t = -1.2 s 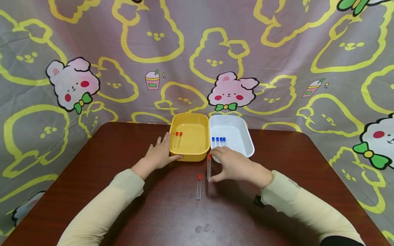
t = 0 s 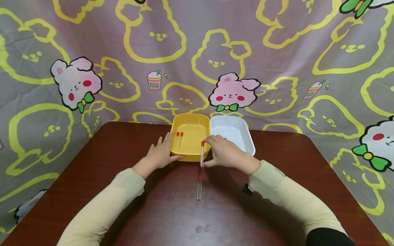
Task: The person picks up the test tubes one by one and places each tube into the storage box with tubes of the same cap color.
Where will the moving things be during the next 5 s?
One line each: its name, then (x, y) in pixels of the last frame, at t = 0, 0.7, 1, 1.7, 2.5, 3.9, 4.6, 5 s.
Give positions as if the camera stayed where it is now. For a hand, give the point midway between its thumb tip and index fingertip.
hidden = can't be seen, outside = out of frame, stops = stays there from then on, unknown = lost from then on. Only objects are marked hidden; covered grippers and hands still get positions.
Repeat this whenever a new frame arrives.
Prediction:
clear test tube with red cap: (202, 154) (196, 148) (196, 145) (194, 140) (192, 139) (187, 139) stops
right hand: (203, 154) (197, 149) (197, 145) (194, 140) (192, 139) (187, 140) stops

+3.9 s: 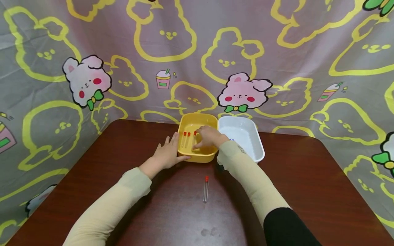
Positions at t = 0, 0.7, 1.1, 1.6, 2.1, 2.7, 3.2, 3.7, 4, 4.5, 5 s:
right hand: (194, 140) (193, 142) (193, 142) (192, 141) (191, 139) (191, 137) (193, 137) (197, 136) (201, 137) (203, 146) (208, 156)

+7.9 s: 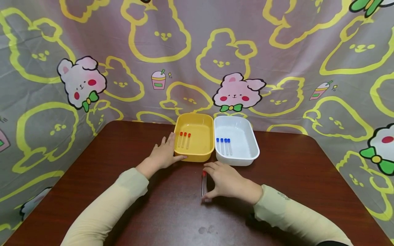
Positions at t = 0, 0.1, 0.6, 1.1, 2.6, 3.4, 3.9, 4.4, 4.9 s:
clear test tube with red cap: (204, 184) (204, 182) (205, 175) (203, 165) (201, 148) (200, 140) (198, 138) (196, 138) hidden
right hand: (203, 184) (204, 182) (203, 174) (201, 165) (200, 148) (200, 140) (197, 138) (195, 138) unknown

